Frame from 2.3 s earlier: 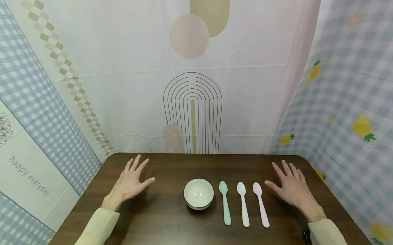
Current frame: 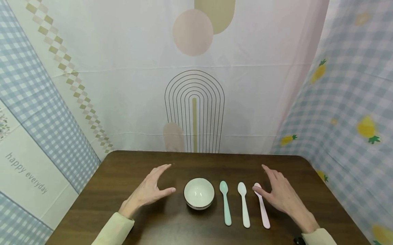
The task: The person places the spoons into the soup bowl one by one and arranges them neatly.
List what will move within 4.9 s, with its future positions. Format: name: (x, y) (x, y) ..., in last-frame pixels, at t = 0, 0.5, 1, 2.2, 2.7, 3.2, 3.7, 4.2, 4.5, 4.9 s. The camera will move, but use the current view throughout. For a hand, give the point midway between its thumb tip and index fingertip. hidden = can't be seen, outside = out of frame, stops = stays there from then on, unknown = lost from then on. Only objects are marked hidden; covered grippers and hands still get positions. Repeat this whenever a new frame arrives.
left hand: (175, 176) (182, 184) (192, 190) (197, 194) stops
right hand: (259, 175) (255, 178) (251, 181) (236, 203) (231, 209) (230, 217) stops

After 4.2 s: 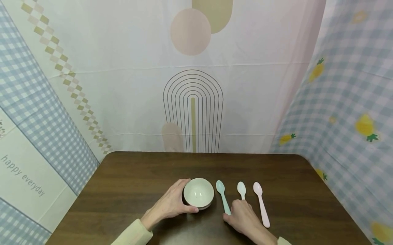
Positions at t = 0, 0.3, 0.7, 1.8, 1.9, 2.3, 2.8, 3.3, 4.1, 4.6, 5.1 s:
mint green plastic spoon: (225, 201) (224, 201) (225, 201) (223, 198) (223, 198) (224, 196) (226, 196) (226, 193) (227, 191) stops
right hand: (232, 217) (232, 218) (232, 219) (229, 210) (229, 208) (229, 206) (231, 203) (231, 201) (233, 199) stops

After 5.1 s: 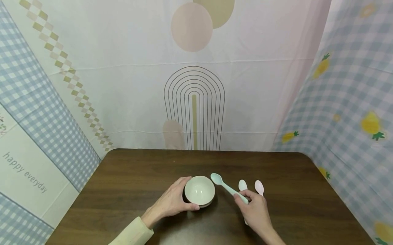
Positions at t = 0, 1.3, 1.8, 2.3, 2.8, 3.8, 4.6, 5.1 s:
mint green plastic spoon: (230, 189) (226, 193) (224, 194) (223, 195) (222, 194) (218, 194) (216, 193) (214, 193)
right hand: (236, 196) (233, 198) (231, 200) (231, 200) (230, 199) (226, 198) (223, 196) (222, 196)

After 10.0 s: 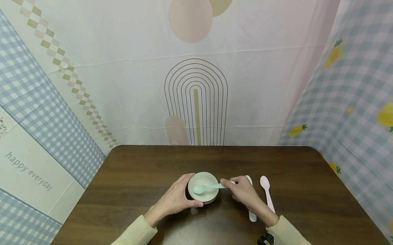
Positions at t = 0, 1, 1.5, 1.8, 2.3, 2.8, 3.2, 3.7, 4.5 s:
right hand: (226, 186) (230, 185) (232, 186) (233, 186) (236, 189) (241, 187) (244, 189) (245, 196) (248, 201)

